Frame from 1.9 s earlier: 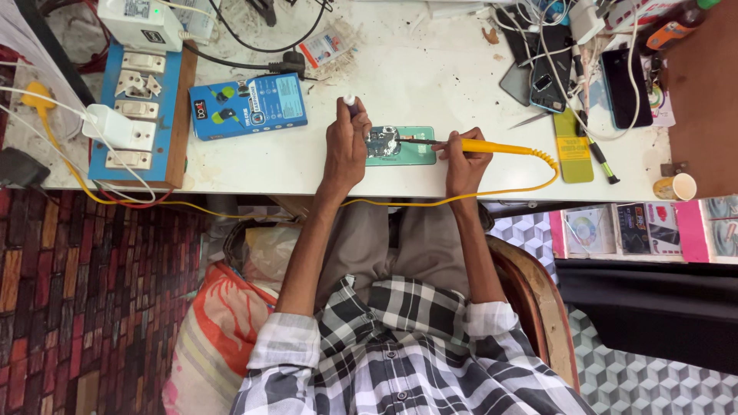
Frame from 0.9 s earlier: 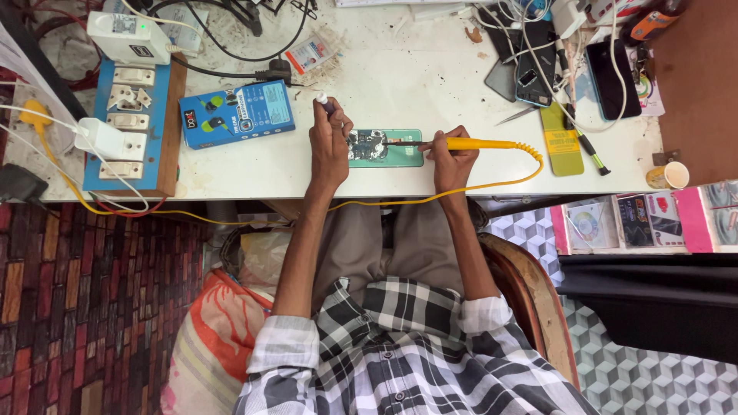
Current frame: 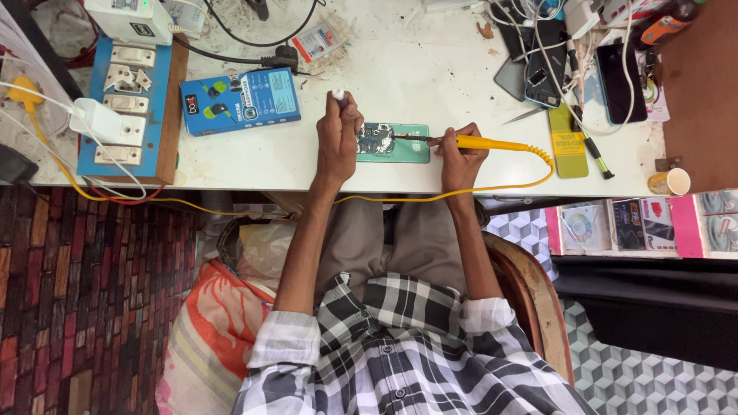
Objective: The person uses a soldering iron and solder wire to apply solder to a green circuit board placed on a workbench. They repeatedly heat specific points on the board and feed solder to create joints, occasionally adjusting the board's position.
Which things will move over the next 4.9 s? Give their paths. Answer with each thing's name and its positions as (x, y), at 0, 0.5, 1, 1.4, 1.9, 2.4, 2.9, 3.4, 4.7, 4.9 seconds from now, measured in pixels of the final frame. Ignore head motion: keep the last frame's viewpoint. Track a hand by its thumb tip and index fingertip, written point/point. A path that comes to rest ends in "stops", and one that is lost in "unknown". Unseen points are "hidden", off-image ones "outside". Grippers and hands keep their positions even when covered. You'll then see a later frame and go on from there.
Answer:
yellow soldering iron: (469, 142) (469, 143) (469, 142) (467, 141) (466, 142) (467, 143) (467, 142) (467, 146) (455, 158) (455, 203)
right hand: (449, 128)/(451, 142) (449, 127)/(450, 142) (448, 128)/(450, 142) (447, 128)/(448, 142) (445, 128)/(448, 142) (446, 130)/(447, 144) (445, 130)/(446, 144) (446, 132)/(446, 146) (433, 144)/(442, 156) (426, 189)/(430, 190)

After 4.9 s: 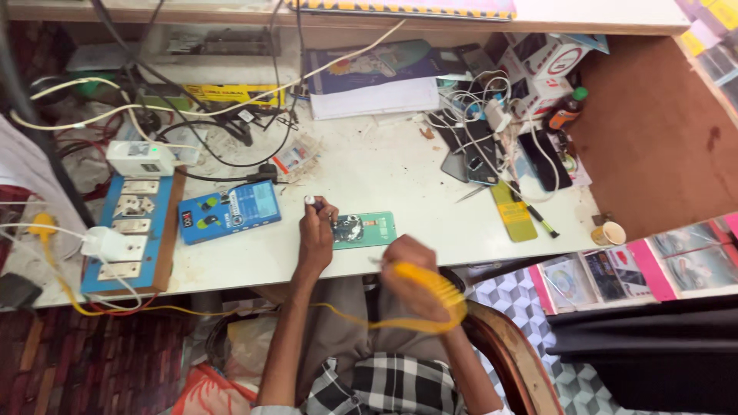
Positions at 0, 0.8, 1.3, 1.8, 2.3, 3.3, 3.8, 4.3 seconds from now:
yellow soldering iron: (413, 273) (289, 363) (294, 381) (308, 378) (301, 386) (457, 212) (436, 220) (435, 215)
right hand: (386, 264)/(390, 265) (300, 337)/(288, 327) (309, 361)/(293, 349) (317, 380)/(303, 367) (306, 387)/(292, 375) (468, 199)/(437, 190) (436, 206)/(408, 210) (413, 207)/(412, 204)

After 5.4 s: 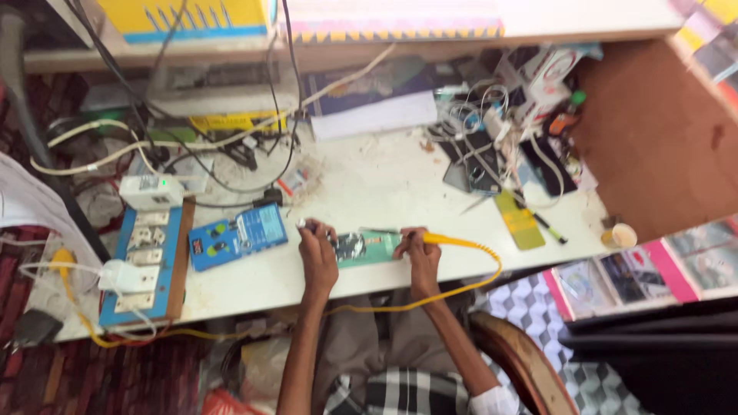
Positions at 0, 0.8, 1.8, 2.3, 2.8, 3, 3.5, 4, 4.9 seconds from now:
yellow soldering iron: (434, 239) (442, 245) (426, 252) (418, 260) (418, 257) (416, 262) (413, 254) (411, 242) (410, 243)
right hand: (419, 229)/(404, 233) (429, 230)/(418, 226) (403, 246)/(409, 248) (396, 257)/(404, 260) (394, 253)/(403, 253) (392, 255)/(403, 257) (390, 251)/(393, 242) (390, 233)/(393, 239) (387, 234)/(391, 240)

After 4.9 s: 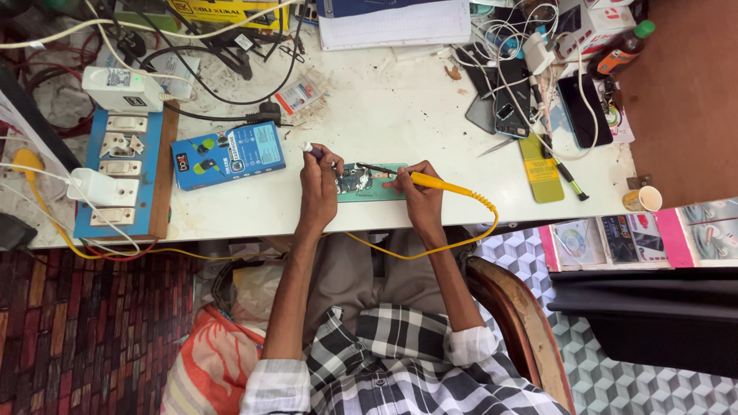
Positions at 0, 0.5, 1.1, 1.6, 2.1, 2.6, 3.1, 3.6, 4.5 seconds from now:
right hand: (400, 168)/(404, 176) (398, 172)/(401, 177) (416, 167)/(418, 160) (411, 167)/(407, 173) (408, 168)/(404, 174) (415, 165)/(411, 176) (416, 164)/(411, 174) (413, 163)/(409, 170) (408, 167)/(405, 170)

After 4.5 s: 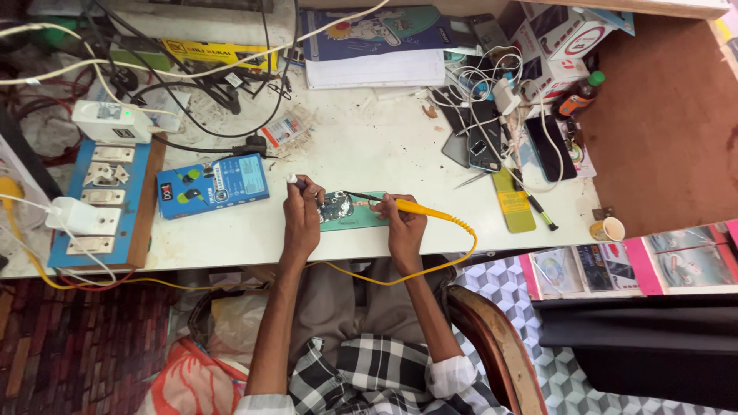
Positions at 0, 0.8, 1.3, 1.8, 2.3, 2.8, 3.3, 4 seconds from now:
yellow soldering iron: (406, 206) (408, 210) (411, 209) (410, 208) (407, 206) (408, 207) (415, 208) (423, 205)
left hand: (312, 183)/(313, 188) (312, 182)/(313, 187) (311, 182)/(312, 187) (310, 183)/(312, 188) (312, 182)/(315, 192) (314, 181)/(315, 189) (314, 183)/(315, 188) (310, 182)/(308, 170)
right hand: (388, 197)/(386, 200) (388, 198)/(386, 201) (392, 197)/(389, 204) (392, 196)/(388, 202) (388, 196)/(385, 200) (388, 195)/(384, 199) (398, 196)/(400, 191) (412, 197)/(404, 190)

